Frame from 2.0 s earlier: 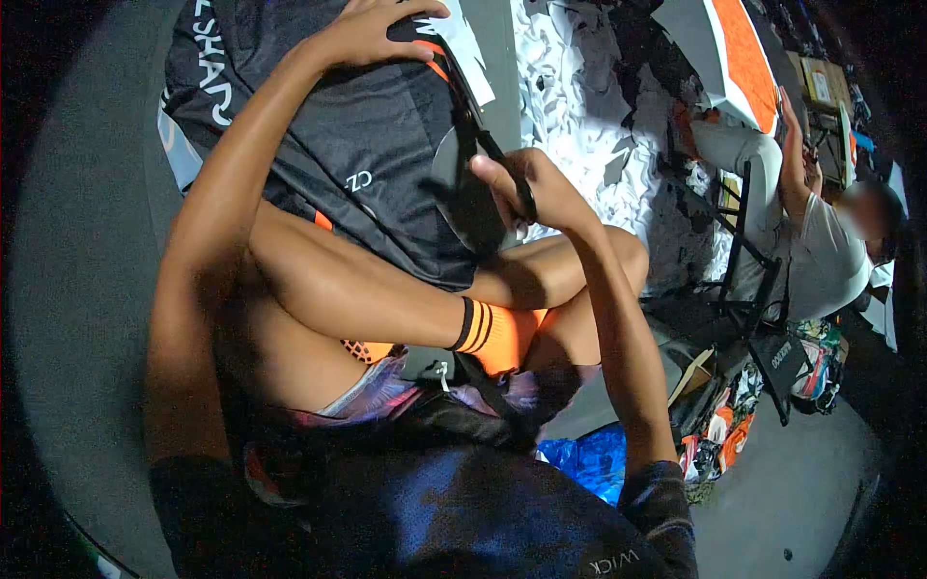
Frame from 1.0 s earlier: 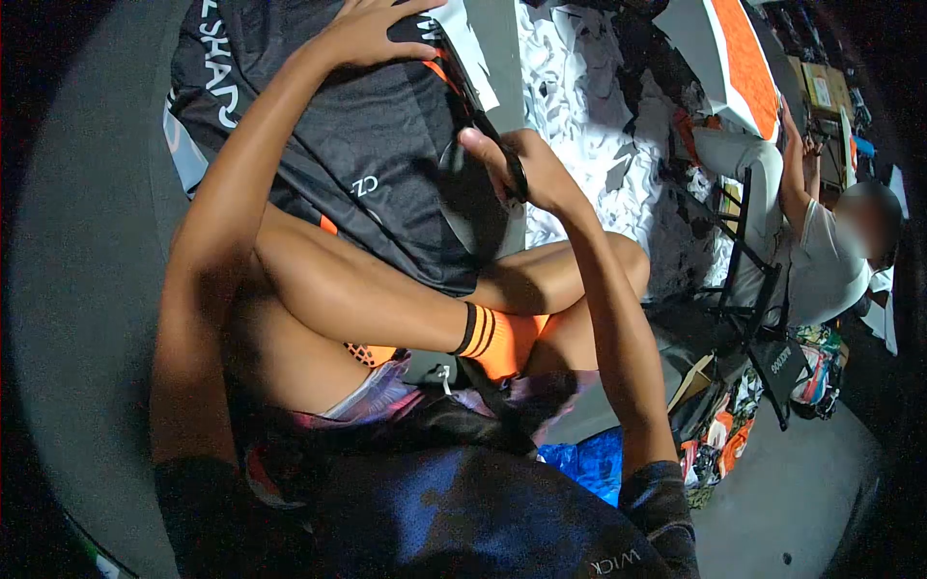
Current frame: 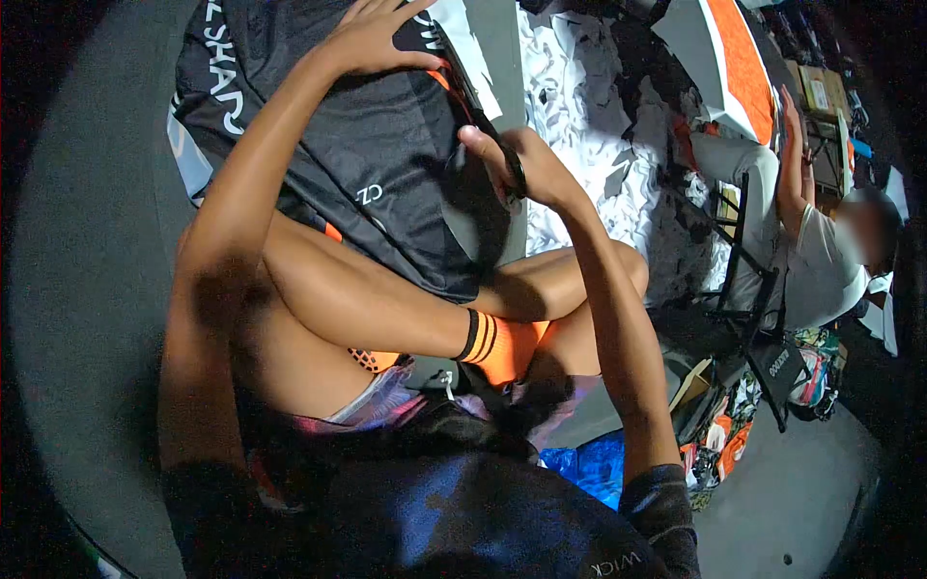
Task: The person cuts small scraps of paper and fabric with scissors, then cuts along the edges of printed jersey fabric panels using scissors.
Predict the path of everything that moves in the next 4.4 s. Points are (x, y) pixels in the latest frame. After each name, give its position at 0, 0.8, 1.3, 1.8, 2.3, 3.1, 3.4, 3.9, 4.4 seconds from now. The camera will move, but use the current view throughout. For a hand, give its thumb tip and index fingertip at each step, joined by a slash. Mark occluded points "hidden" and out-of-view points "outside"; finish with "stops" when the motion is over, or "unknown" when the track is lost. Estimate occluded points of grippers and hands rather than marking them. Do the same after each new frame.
large black scissors: (482, 122) (480, 109) (481, 121) (471, 89) (471, 91) (462, 78) (460, 81) (458, 66) (456, 66)
left hand: (433, 61)/outside (430, 56)/outside (423, 50)/outside (422, 44)/outside unknown
right hand: (464, 140)/(492, 180) (456, 123)/(487, 168) (463, 149)/(497, 184) (454, 100)/(489, 155) (461, 104)/(494, 162) (453, 95)/(490, 149) (453, 99)/(489, 150) (447, 79)/(484, 137) (447, 79)/(483, 129)

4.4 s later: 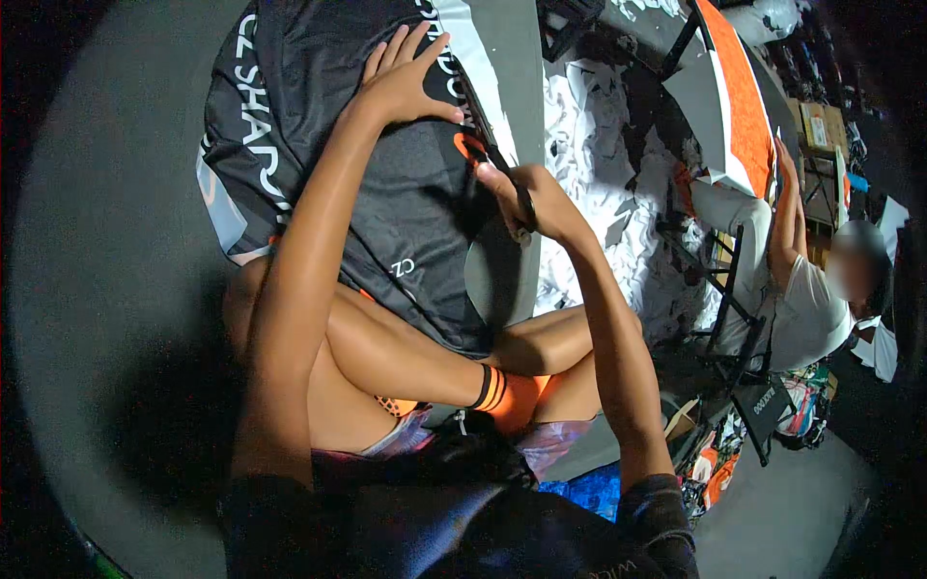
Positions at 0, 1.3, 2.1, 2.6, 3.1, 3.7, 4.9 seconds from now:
large black scissors: (491, 152) (486, 141) (480, 121) (481, 122) (479, 115) (480, 114) (474, 99)
right hand: (483, 168)/(510, 213) (472, 161)/(500, 204) (470, 135)/(495, 182) (470, 137)/(496, 185) (465, 128)/(489, 174) (461, 127)/(483, 167) (458, 100)/(486, 153)

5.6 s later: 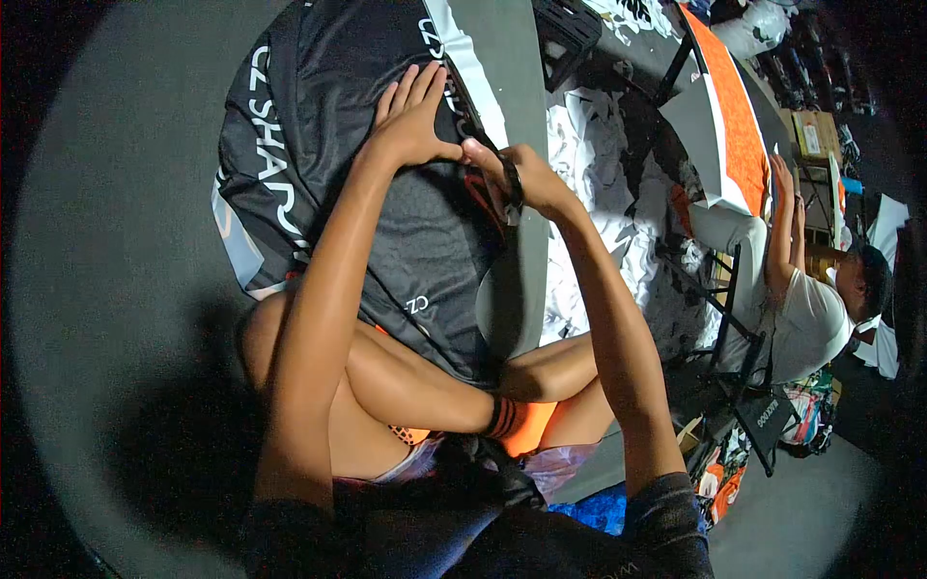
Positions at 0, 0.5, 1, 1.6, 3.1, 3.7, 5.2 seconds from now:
large black scissors: (485, 142) (528, 253) (610, 388) (602, 396) (597, 387) (596, 379) (589, 377)
black printed jersey: (390, 204) (390, 204) (390, 204) (390, 204) (390, 204) (413, 244) (396, 260)
left hand: (459, 153)/(440, 67) (464, 161)/(448, 78) (557, 499)/(574, 483) (521, 446)/(526, 429) (497, 362)/(490, 354) (578, 326)/(572, 314) (538, 304)/(540, 290)
right hand: (470, 145)/(494, 194) (524, 286)/(536, 317) (599, 410)/(580, 424) (595, 405)/(576, 416) (594, 393)/(582, 408) (596, 387)/(582, 401) (597, 386)/(574, 404)

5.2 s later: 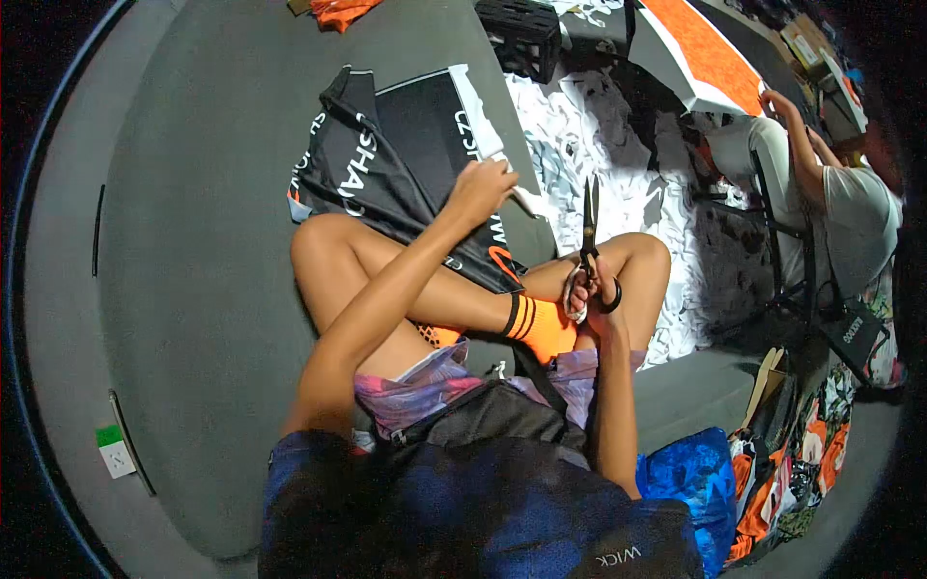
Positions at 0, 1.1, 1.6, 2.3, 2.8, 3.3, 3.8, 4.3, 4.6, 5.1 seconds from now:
large black scissors: (588, 250) (501, 215) (495, 209) (494, 204) (496, 207) (490, 187) (493, 193) (486, 174) (487, 175) (477, 159)
black printed jersey: (398, 174) (416, 193) stops
left hand: (516, 191)/(514, 181) (465, 155)/(468, 113) (468, 159)/(464, 107) unknown
right hand: (599, 258)/(584, 284) (486, 219)/(508, 253) (486, 216)/(508, 250) (478, 209)/(504, 239) (481, 214)/(506, 246) (473, 194)/(501, 227) (475, 199)/(502, 230) (467, 178)/(496, 211) (470, 182)/(499, 213) (462, 161)/(488, 194)

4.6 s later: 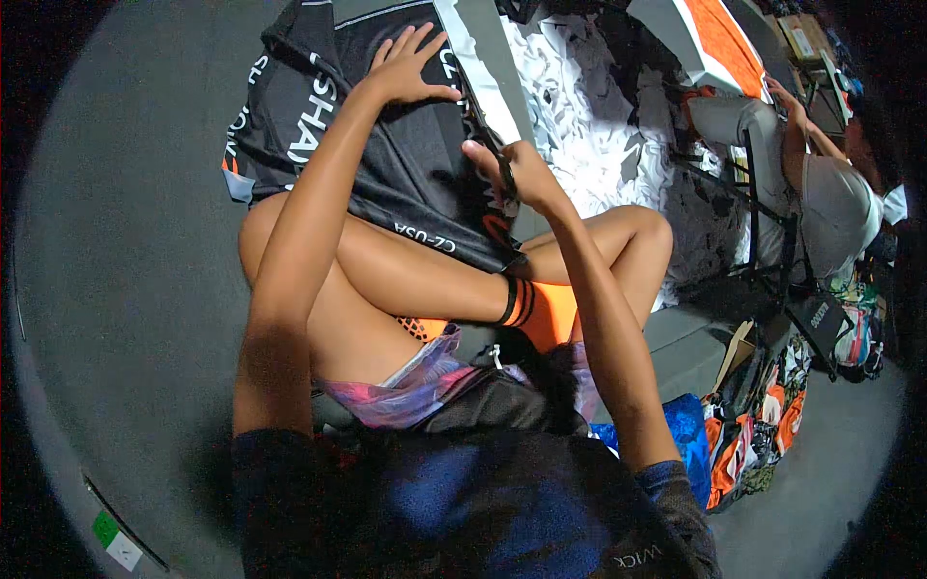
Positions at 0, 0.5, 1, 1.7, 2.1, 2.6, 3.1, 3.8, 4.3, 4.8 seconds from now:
large black scissors: (488, 138) (480, 117) (480, 119) (474, 107) (472, 95) (470, 95) (469, 87) (468, 85) (461, 68) (461, 66)
right hand: (469, 146)/(499, 183) (463, 121)/(490, 161) (461, 121)/(489, 159) (457, 117)/(481, 146) (452, 103)/(477, 137) (451, 101)/(482, 139) (445, 87)/(481, 129) (448, 90)/(482, 130) (440, 75)/(475, 114) (442, 69)/(473, 109)

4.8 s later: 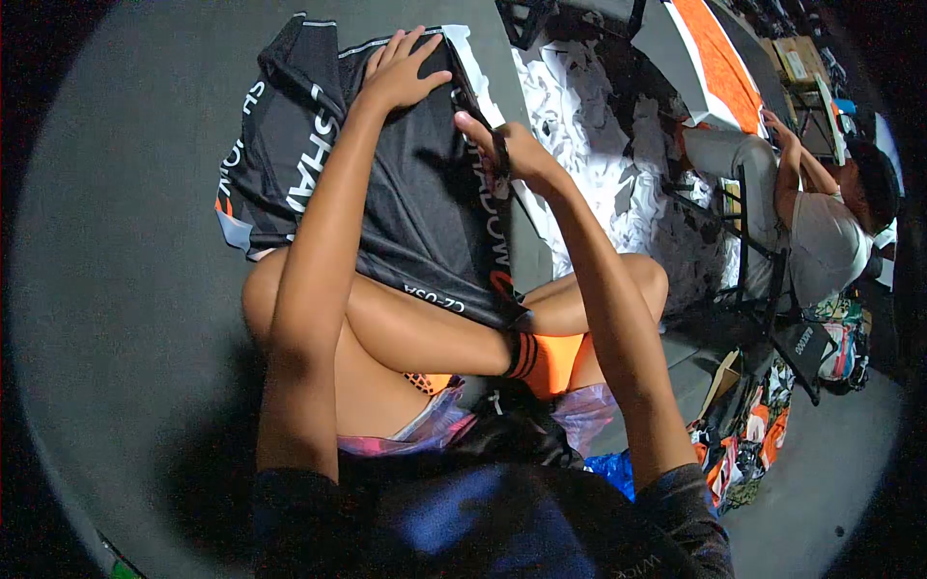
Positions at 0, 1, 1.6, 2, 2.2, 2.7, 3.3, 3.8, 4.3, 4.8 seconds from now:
large black scissors: (478, 116) (475, 103) (468, 97) (462, 100) (459, 100) (462, 105) (461, 91) (457, 89) (477, 98) (523, 189)
right hand: (460, 120)/(488, 162) (455, 109)/(487, 149) (444, 99)/(473, 140) (433, 105)/(456, 130) (433, 103)/(464, 140) (438, 104)/(467, 150) (435, 96)/(464, 136) (431, 95)/(467, 138) (461, 95)/(478, 144) (510, 210)/(512, 239)

